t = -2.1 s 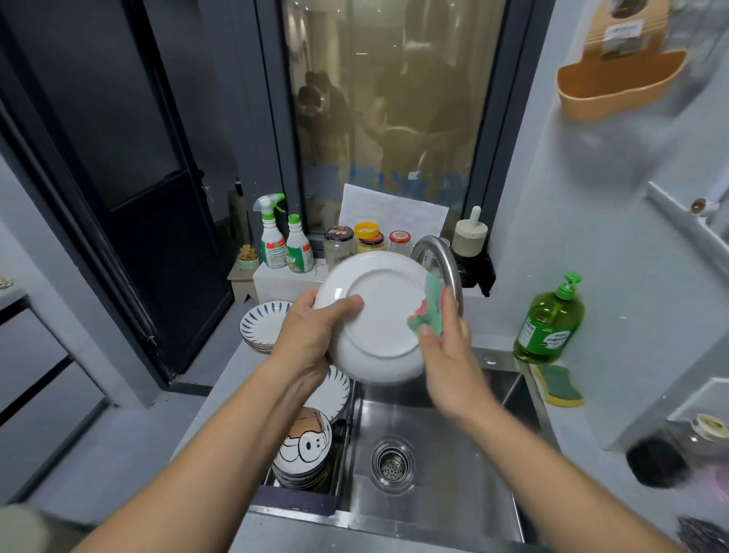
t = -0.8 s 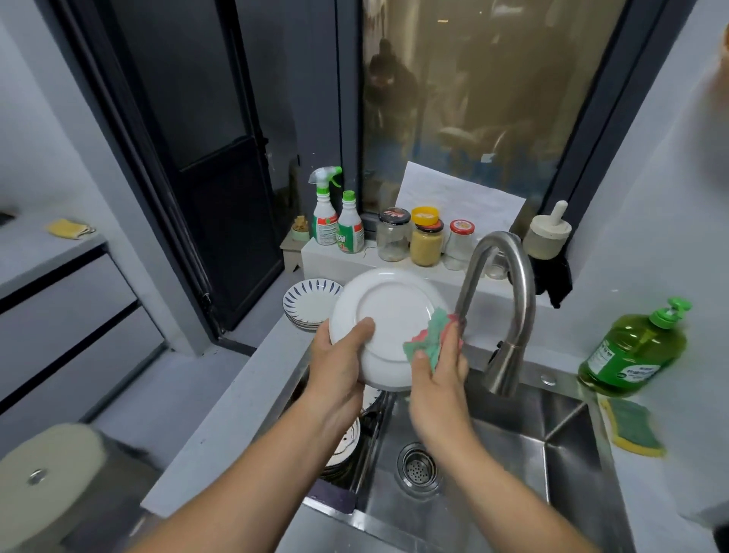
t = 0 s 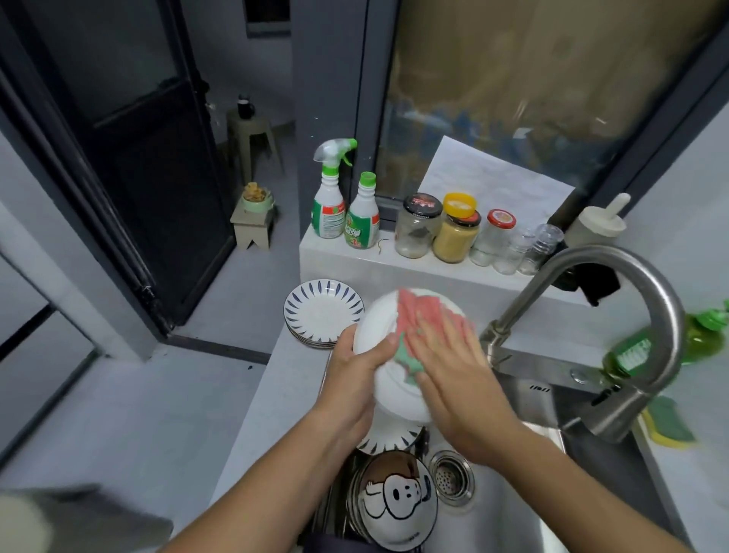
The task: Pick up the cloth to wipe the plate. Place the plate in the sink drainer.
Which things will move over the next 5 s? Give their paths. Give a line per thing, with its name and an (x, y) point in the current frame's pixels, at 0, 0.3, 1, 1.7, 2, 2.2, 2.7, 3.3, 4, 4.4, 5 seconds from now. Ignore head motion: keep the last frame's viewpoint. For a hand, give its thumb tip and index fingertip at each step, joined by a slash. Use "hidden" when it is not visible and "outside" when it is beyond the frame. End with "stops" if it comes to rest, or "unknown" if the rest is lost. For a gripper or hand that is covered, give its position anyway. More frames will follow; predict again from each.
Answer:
pink and green cloth: (415, 324) (431, 305) (371, 305) (353, 291) (354, 296) (357, 297) (374, 306) (435, 402) (433, 410) (430, 422) (427, 419)
white plate with blue rim strokes: (410, 353) (385, 354) (343, 310) (324, 309) (324, 310) (325, 310) (321, 308) stops
white plate with blue rim strokes: (388, 429) (388, 429) (388, 429) (388, 429) (388, 429) (388, 429) (388, 429) (388, 429) (383, 418) stops
left hand: (397, 343)/(386, 327) (365, 342)/(355, 321) (297, 268)/(314, 280) (293, 283)/(288, 277) (289, 283)/(287, 278) (292, 287)/(293, 285) (295, 288)/(284, 282) (385, 362)/(380, 362) (394, 360)/(379, 372) (381, 363)/(381, 357) (372, 370)/(376, 368)
right hand: (419, 366)/(407, 312) (441, 312)/(418, 297) (382, 281)/(369, 289) (360, 293)/(350, 292) (360, 294)/(358, 290) (365, 292)/(356, 291) (384, 293)/(376, 293) (426, 388)/(420, 394) (420, 394)/(414, 399) (422, 395)/(415, 397) (425, 391)/(414, 391)

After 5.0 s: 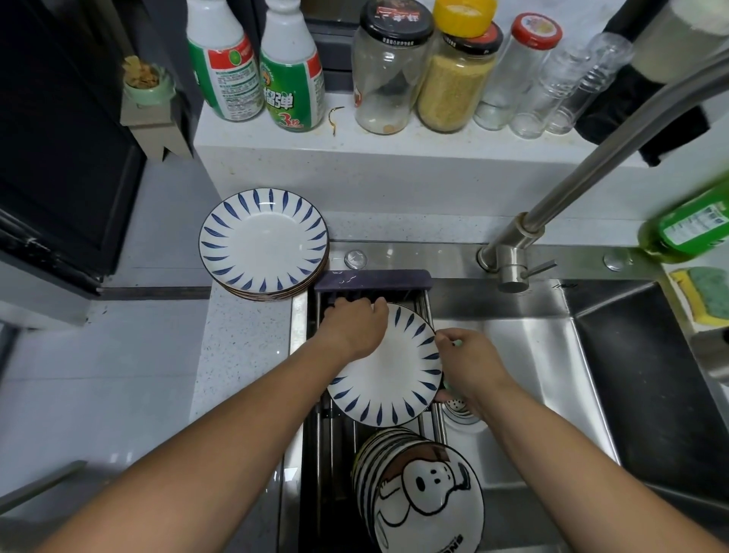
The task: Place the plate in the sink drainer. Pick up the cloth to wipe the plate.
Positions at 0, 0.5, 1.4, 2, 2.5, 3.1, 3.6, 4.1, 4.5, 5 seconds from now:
pink and green cloth: (449, 376) (464, 369) (504, 356) (703, 494) outside outside outside hidden outside outside
white plate with blue rim strokes: (385, 365) (388, 362) (410, 349) (547, 417) outside outside outside outside outside outside
left hand: (358, 315)/(363, 309) (374, 280)/(372, 311) (379, 271)/(389, 294) (525, 328)/(512, 340) outside/(721, 472) outside outside outside outside outside
right hand: (438, 336)/(425, 342) (445, 326)/(432, 336) (495, 316)/(479, 323) (689, 451)/(679, 466) outside outside outside unknown

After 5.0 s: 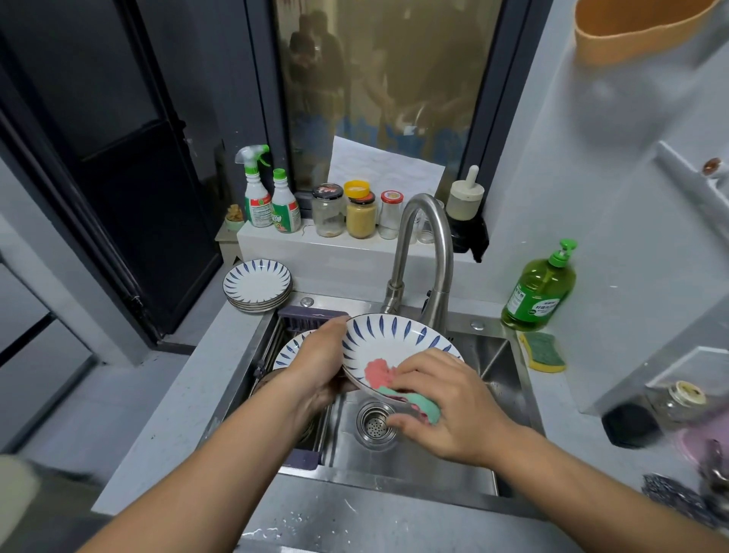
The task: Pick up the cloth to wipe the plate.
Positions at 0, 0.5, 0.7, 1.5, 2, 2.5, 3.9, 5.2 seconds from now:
pink and green cloth: (399, 387) (436, 361) (454, 347) (385, 319) (395, 323) (449, 309) (442, 294) (343, 295)
white plate with blue rim strokes: (401, 359) (391, 361) (411, 380) (404, 376) (402, 373) (389, 315) (414, 358) (292, 285)
left hand: (357, 338)/(375, 330) (365, 346)/(378, 348) (375, 319)/(384, 355) (399, 352)/(390, 320) (397, 359)/(384, 322) (371, 319)/(361, 302) (388, 332)/(380, 315) (266, 273)/(261, 266)
right hand: (384, 410)/(391, 384) (399, 369)/(413, 371) (420, 350)/(424, 352) (391, 319)/(382, 291) (401, 309)/(385, 285) (423, 314)/(446, 273) (424, 307)/(418, 272) (340, 262)/(322, 273)

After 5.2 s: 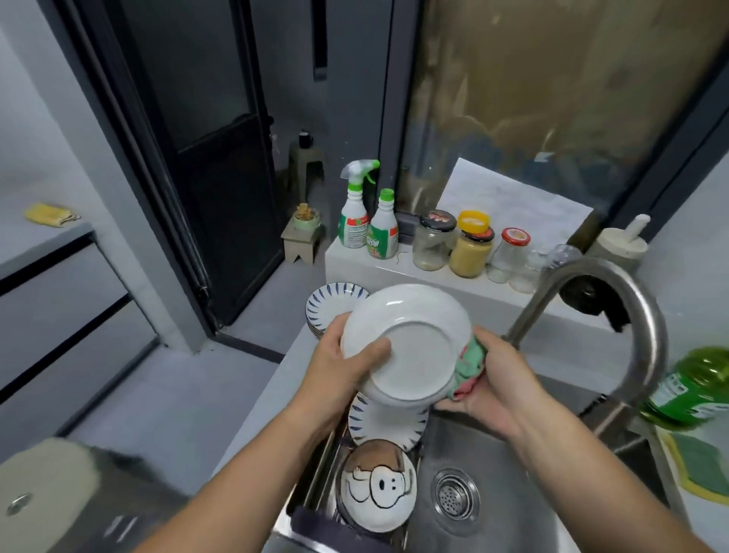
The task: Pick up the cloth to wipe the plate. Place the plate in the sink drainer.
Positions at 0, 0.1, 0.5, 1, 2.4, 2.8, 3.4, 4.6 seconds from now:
pink and green cloth: (468, 368) (445, 356) (382, 297) (371, 289) (418, 371) (540, 504) hidden (434, 405)
white plate with blue rim strokes: (407, 344) (391, 333) (350, 310) (337, 300) stops
left hand: (389, 336)/(376, 318) (332, 295)/(361, 305) (319, 283)/(325, 288) (314, 276)/(320, 279) (415, 337)/(436, 356) (513, 441)/(536, 472) (504, 454)/(510, 471) (371, 373)/(365, 396)
right hand: (469, 326)/(443, 334) (444, 318)/(421, 323) (381, 286)/(388, 289) (378, 292)/(372, 299) (414, 352)/(413, 337) (527, 476)/(523, 470) (639, 479)/(643, 522) (437, 380)/(432, 398)

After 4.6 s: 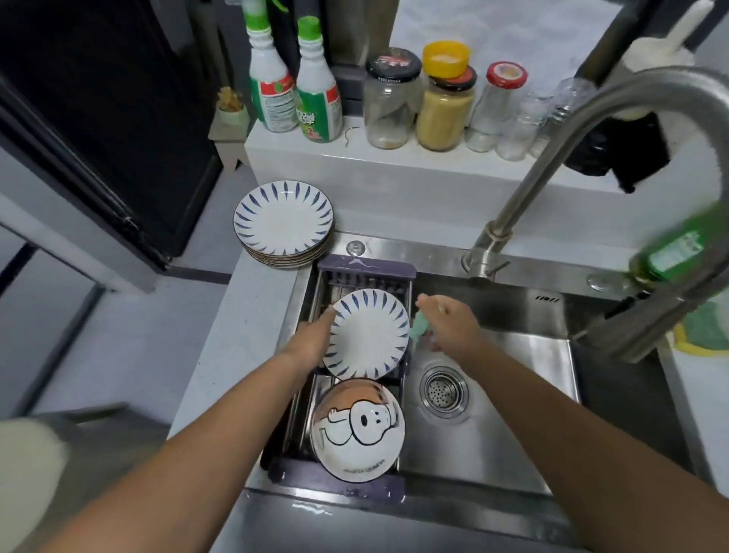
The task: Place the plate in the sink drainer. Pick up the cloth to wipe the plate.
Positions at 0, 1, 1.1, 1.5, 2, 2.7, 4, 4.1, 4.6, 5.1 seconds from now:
pink and green cloth: (419, 325) (408, 303) (418, 303) (465, 329) (638, 454) (639, 446) (605, 410) (648, 408) (568, 478) (633, 434)
white plate with blue rim strokes: (366, 334) (372, 322) (376, 317) (396, 319) (476, 393) (551, 434) (563, 418) (537, 401) (551, 383) (550, 417)
left hand: (337, 301)/(336, 326) (321, 303)/(343, 310) (322, 295)/(340, 303) (337, 291)/(354, 299) (435, 355)/(448, 366) (555, 404)/(548, 415) (482, 391)/(527, 396) (461, 377)/(507, 405) (472, 379)/(496, 403) (480, 393)/(520, 403)
right hand: (420, 295)/(416, 316) (412, 277)/(405, 299) (427, 277)/(417, 295) (481, 301)/(460, 303) (600, 437)/(632, 409) (624, 434)/(631, 402) (605, 501)/(574, 371) (655, 505)/(614, 362) outside/(497, 417) outside/(573, 367)

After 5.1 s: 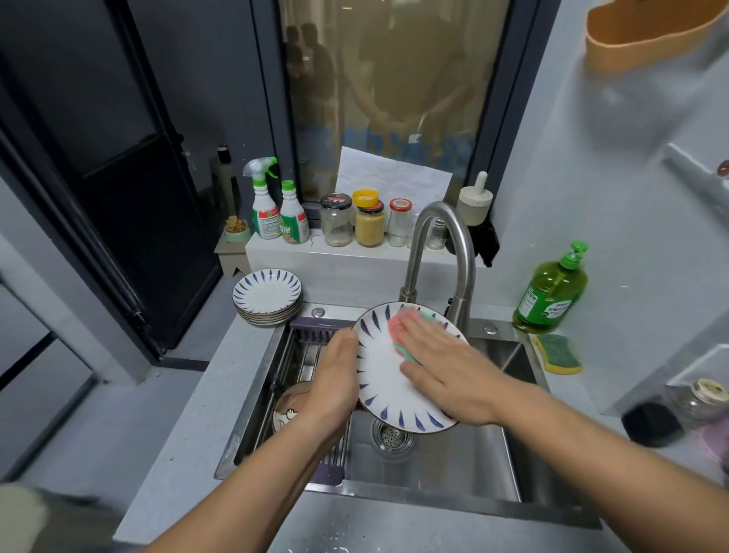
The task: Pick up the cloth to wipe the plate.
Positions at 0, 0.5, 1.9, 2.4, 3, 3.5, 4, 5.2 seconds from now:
pink and green cloth: (404, 331) (424, 362) (440, 320) (446, 316) (451, 315) (440, 297) (448, 303) (399, 312)
white plate with blue rim strokes: (410, 367) (399, 347) (409, 372) (407, 354) (395, 322) (421, 352) (400, 307) (400, 304)
left hand: (352, 331)/(375, 339) (358, 334)/(381, 331) (401, 366)/(388, 342) (402, 351)/(386, 326) (381, 324)/(371, 312) (399, 330)/(404, 309) (381, 299)/(371, 290) (377, 291)/(377, 289)
right hand: (405, 364)/(393, 317) (409, 394)/(401, 349) (419, 329)/(430, 327) (445, 322)/(435, 290) (429, 320)/(447, 285) (431, 319)/(410, 281) (434, 318)/(438, 279) (404, 340)/(389, 302)

